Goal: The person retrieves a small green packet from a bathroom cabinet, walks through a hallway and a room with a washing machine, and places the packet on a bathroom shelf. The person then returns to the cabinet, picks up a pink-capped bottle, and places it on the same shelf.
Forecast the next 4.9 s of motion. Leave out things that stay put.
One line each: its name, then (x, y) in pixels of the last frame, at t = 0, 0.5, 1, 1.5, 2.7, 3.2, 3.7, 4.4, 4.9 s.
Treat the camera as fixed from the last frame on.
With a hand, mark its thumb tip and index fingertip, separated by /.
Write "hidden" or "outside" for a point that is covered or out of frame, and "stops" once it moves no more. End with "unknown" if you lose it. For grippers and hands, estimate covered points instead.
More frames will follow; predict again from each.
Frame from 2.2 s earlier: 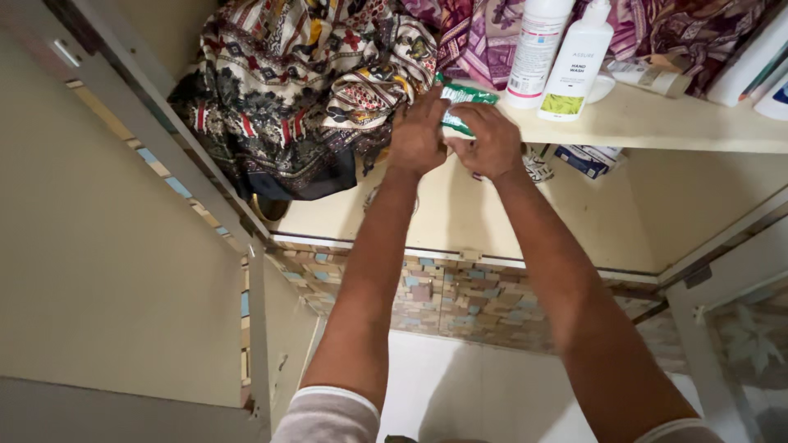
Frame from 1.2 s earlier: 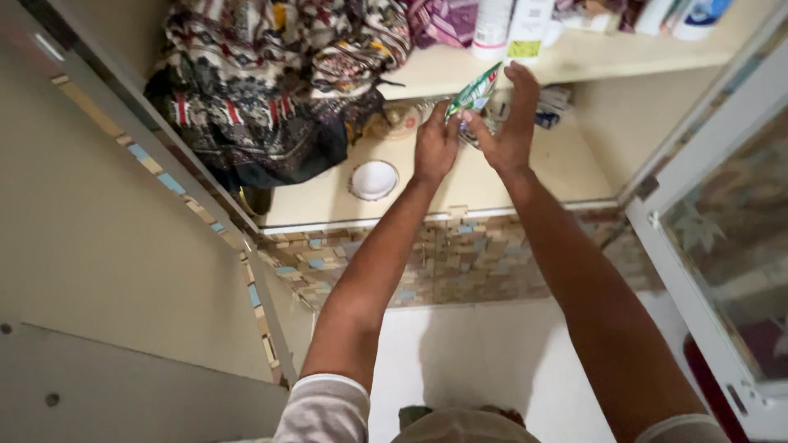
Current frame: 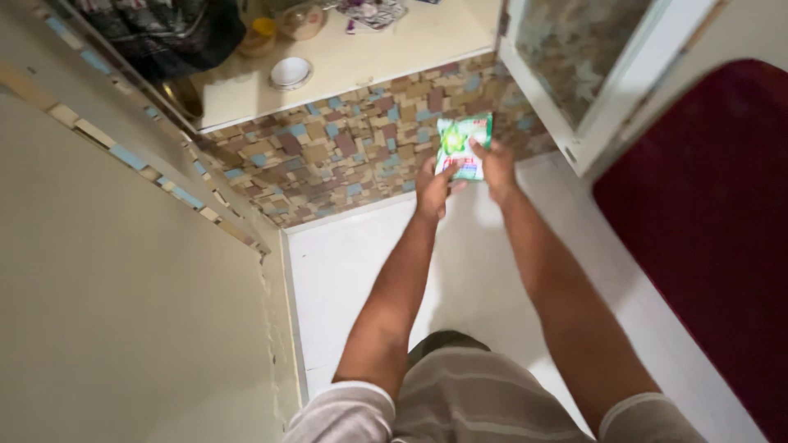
green and white Ariel detergent packet: (464, 146) (585, 274) outside outside outside hidden hidden hidden hidden
left hand: (460, 161)/(454, 157) (578, 294)/(572, 283) outside outside outside unknown
right hand: (471, 140)/(467, 139) (593, 284)/(586, 283) outside outside outside unknown

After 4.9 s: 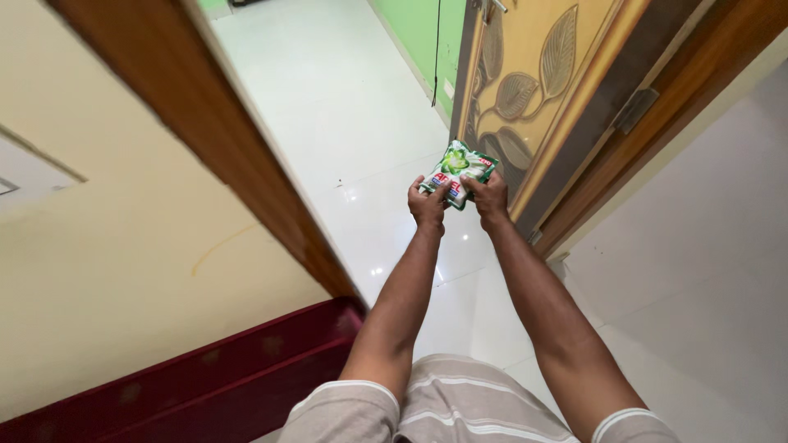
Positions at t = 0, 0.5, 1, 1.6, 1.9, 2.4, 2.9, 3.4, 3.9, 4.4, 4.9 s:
green and white Ariel detergent packet: (458, 174) (452, 166) (428, 115) (390, 99) (381, 78) (392, 70) (366, 48) (330, 23) (330, 12) outside outside
left hand: (448, 182)/(425, 175) (432, 158)/(436, 159) (420, 118)/(409, 117) (380, 82)/(378, 87) (369, 69)/(370, 76) (386, 59)/(382, 65) (366, 45)/(360, 49) (321, 21)/(317, 29) (327, 20)/(314, 21) outside outside
right hand: (464, 177)/(470, 168) (465, 158)/(471, 150) (444, 121)/(451, 113) (399, 78)/(400, 81) (380, 65)/(381, 64) (396, 48)/(398, 55) (377, 44)/(377, 49) (341, 16)/(340, 20) (333, 9)/(332, 10) outside outside

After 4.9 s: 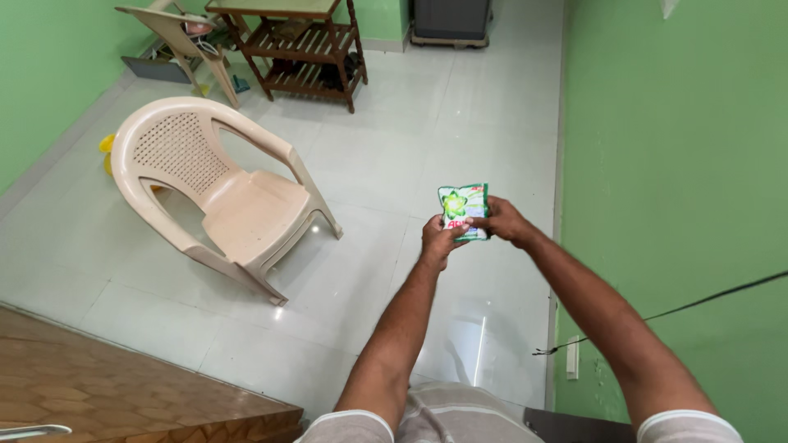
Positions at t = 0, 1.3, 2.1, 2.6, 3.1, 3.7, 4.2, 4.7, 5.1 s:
green and white Ariel detergent packet: (463, 212) (438, 107) (483, 73) (478, 40) (458, 15) outside outside outside outside
left hand: (466, 225)/(456, 218) (429, 106)/(429, 109) (476, 75)/(475, 78) (470, 39)/(469, 48) (453, 19)/(450, 22) outside outside outside outside
right hand: (468, 220)/(471, 211) (441, 101)/(445, 105) (486, 65)/(489, 68) (481, 32)/(485, 35) (465, 7)/(474, 14) outside outside outside outside

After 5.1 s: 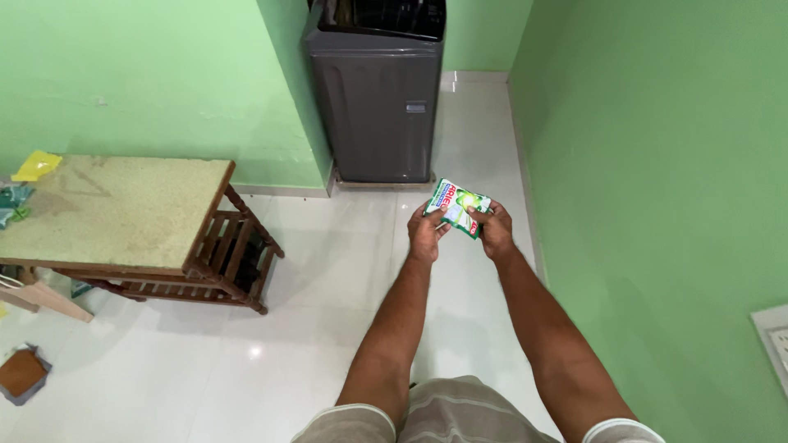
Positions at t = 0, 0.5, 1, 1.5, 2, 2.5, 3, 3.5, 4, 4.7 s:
green and white Ariel detergent packet: (458, 208) (434, 200) (464, 163) (508, 122) (500, 97) (487, 69) (482, 63) (505, 30) (523, 19) outside
left hand: (445, 208)/(438, 200) (426, 179)/(427, 178) (457, 154)/(455, 154) (505, 124)/(500, 121) (493, 97)/(486, 98) (478, 66)/(477, 71) (474, 60)/(473, 65) (497, 27)/(496, 33) (516, 19)/(512, 23) outside
right hand: (470, 208)/(478, 200) (447, 186)/(443, 188) (477, 151)/(475, 151) (516, 128)/(514, 124) (509, 100)/(505, 103) (490, 64)/(489, 63) (485, 54)/(483, 57) (508, 22)/(507, 25) (524, 11)/(524, 14) outside

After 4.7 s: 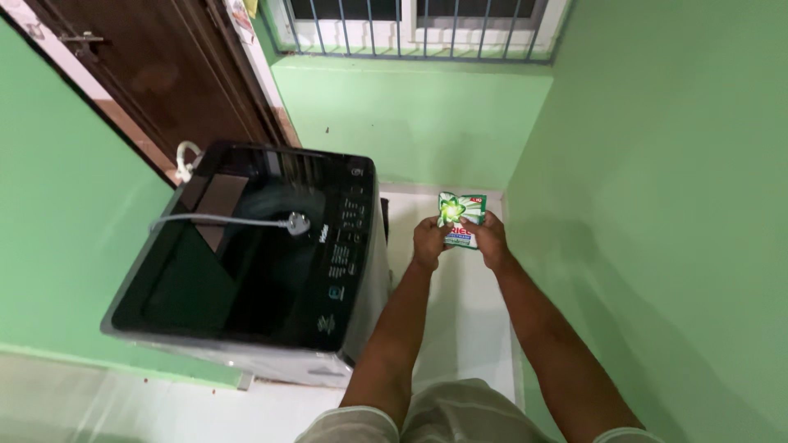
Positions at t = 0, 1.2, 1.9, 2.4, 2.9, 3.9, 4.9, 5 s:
green and white Ariel detergent packet: (462, 219) (439, 138) (430, 114) (383, 83) (315, 91) (242, 95) (63, 133) (49, 139)
left hand: (450, 222)/(448, 220) (434, 144)/(429, 144) (426, 119)/(420, 123) (378, 89)/(373, 92) (314, 96)/(310, 101) (242, 100)/(238, 107) (68, 139)/(58, 149) (55, 143)/(46, 153)
right hand: (461, 219)/(464, 214) (442, 141)/(447, 134) (434, 115)/(437, 108) (386, 82)/(389, 77) (319, 90)/(318, 85) (246, 93)/(240, 88) (58, 119)/(60, 125) (42, 123)/(49, 133)

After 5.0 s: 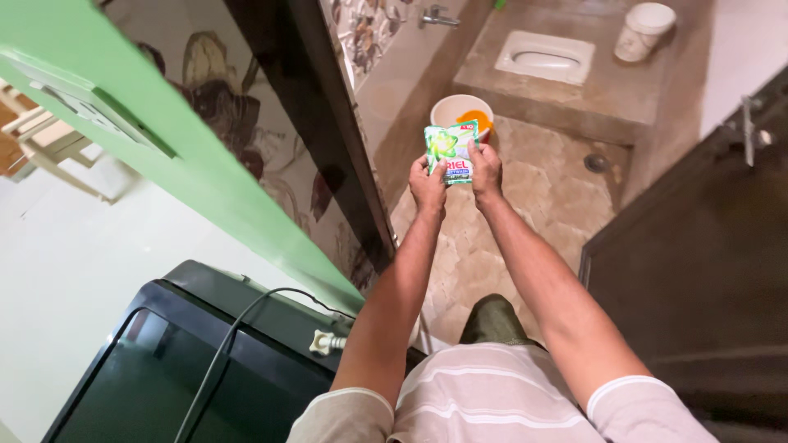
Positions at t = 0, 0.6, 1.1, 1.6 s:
green and white Ariel detergent packet: (452, 153) (406, 74) (327, 30) (298, 59)
left hand: (444, 159)/(434, 153) (408, 79)/(391, 77) (339, 32)/(303, 34) (299, 64)/(260, 60)
right hand: (471, 142)/(465, 149) (414, 59)/(414, 69) (325, 10)/(327, 20) (295, 35)/(304, 38)

